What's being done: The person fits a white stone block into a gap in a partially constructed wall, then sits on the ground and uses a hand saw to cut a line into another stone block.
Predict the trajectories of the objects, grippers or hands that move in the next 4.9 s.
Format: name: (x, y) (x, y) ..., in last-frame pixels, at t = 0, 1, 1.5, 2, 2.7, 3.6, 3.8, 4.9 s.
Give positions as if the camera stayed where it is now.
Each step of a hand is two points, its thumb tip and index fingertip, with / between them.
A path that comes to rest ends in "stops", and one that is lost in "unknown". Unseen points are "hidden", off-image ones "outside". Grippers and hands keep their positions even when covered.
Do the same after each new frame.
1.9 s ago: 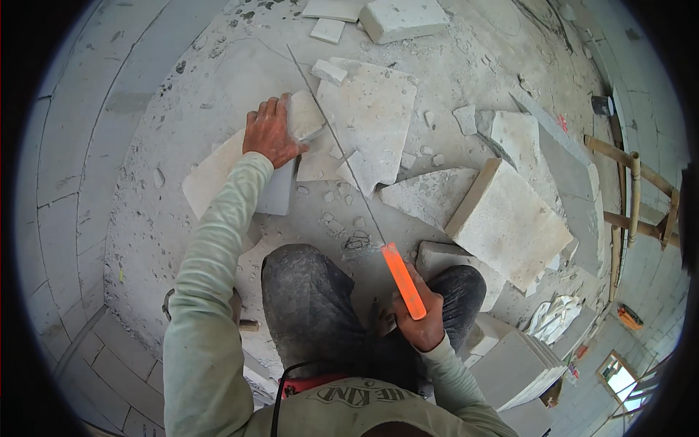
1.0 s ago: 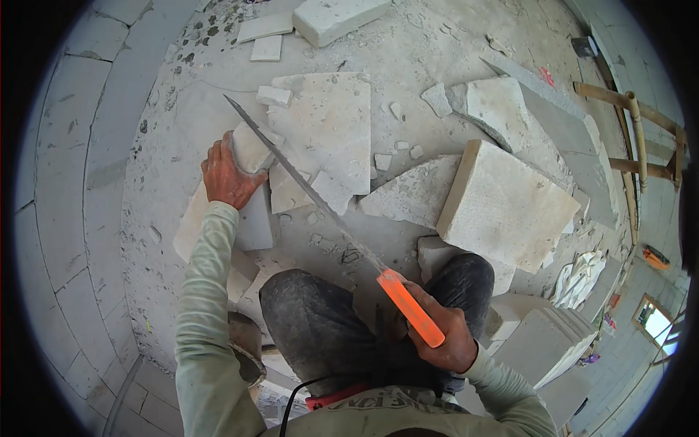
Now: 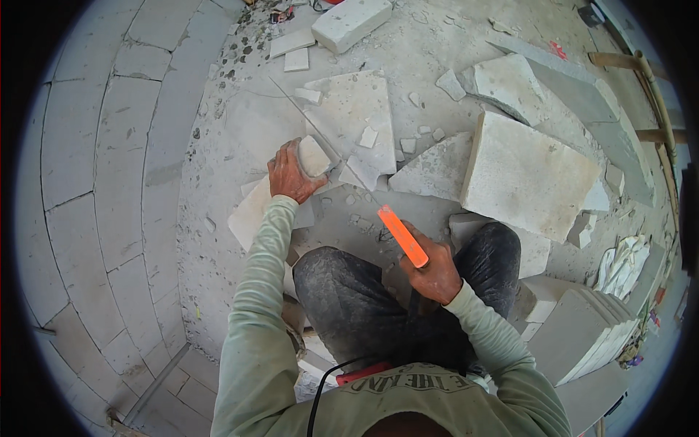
hand saw with orange handle: (355, 178) (365, 201) (349, 167) (346, 172) (353, 170) (342, 158) (373, 194) (357, 161)
L-shaped white stone block: (310, 165) (306, 167) (308, 162) (303, 163) (308, 157) (294, 153) (294, 156) (294, 147)
left hand: (321, 176)/(297, 137) (320, 181)/(293, 142) (322, 174)/(294, 136) (317, 176)/(290, 138) (321, 167)/(294, 132) (310, 160)/(281, 129) (309, 164)/(280, 132) (307, 156)/(274, 127)
right hand: (405, 254)/(403, 219) (410, 268)/(404, 232) (394, 238)/(386, 202) (393, 253)/(387, 216) (400, 252)/(396, 214) (393, 222)/(383, 187) (420, 258)/(414, 218) (428, 235)/(415, 200)

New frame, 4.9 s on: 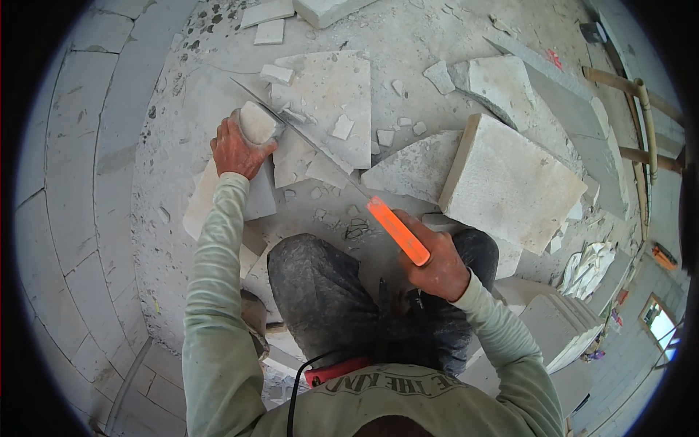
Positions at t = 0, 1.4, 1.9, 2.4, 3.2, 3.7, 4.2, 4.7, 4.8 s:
hand saw with orange handle: (339, 166) (398, 100) (379, 122) (367, 121) stops
L-shaped white stone block: (258, 132) (266, 127) (188, 191) (153, 382) hidden hidden hidden hidden hidden
left hand: (271, 142)/(237, 109) (276, 139)/(242, 100) (215, 203)/(149, 182) unknown
right hand: (408, 246)/(397, 207) (456, 219)/(460, 176) (451, 275)/(461, 241) (504, 329)/(469, 302) unknown

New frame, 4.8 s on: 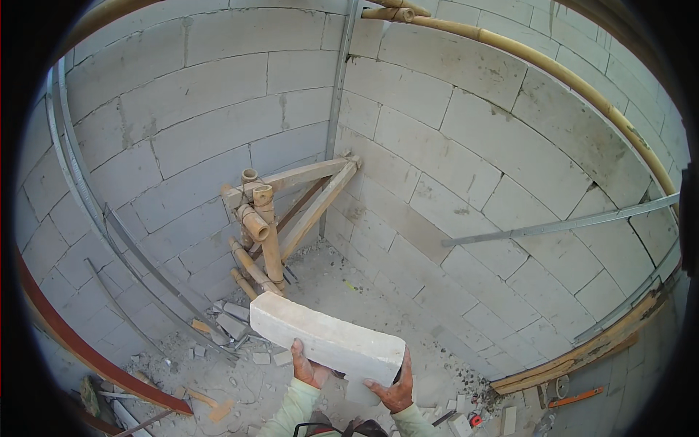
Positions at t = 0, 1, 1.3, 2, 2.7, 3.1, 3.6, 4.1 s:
L-shaped white stone block: (330, 340) (317, 354) (349, 345) (439, 337) (465, 393) (420, 354) (336, 334) (286, 311)
left hand: (296, 339)/(312, 320) (295, 329)/(308, 322) (343, 322)/(342, 313) (456, 318)/(456, 319) (490, 382)/(486, 394) (435, 330)/(441, 340) (323, 308)/(336, 307) (270, 293)/(284, 293)
right hand: (366, 378)/(404, 344) (416, 418)/(431, 407) outside outside (286, 426)/(273, 430) outside outside (365, 423)/(375, 423)

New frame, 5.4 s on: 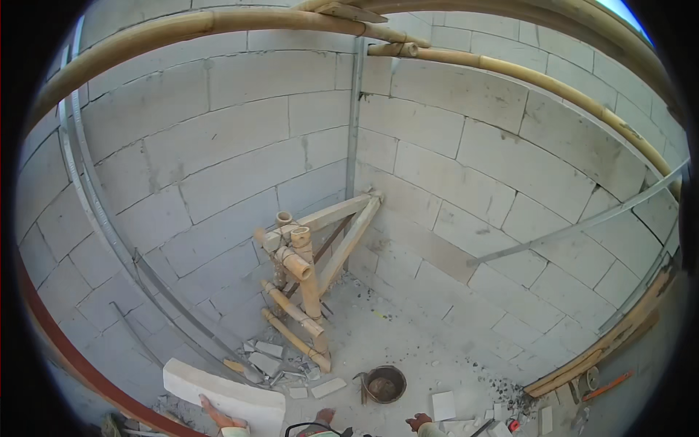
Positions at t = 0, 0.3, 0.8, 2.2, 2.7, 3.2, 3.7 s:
L-shaped white stone block: (226, 398) (257, 377) (301, 344) (430, 404) (428, 411) (423, 417) (423, 417)
left hand: (203, 395)/(212, 379) (256, 379)/(232, 353) (270, 330)/(285, 320) (290, 397)/(279, 393) (286, 408)/(277, 401) (306, 365)/(302, 354) (312, 229)/(303, 215)
right hand: (405, 418)/(416, 412) (422, 426)/(430, 427) outside outside outside outside (427, 431)/(435, 431)

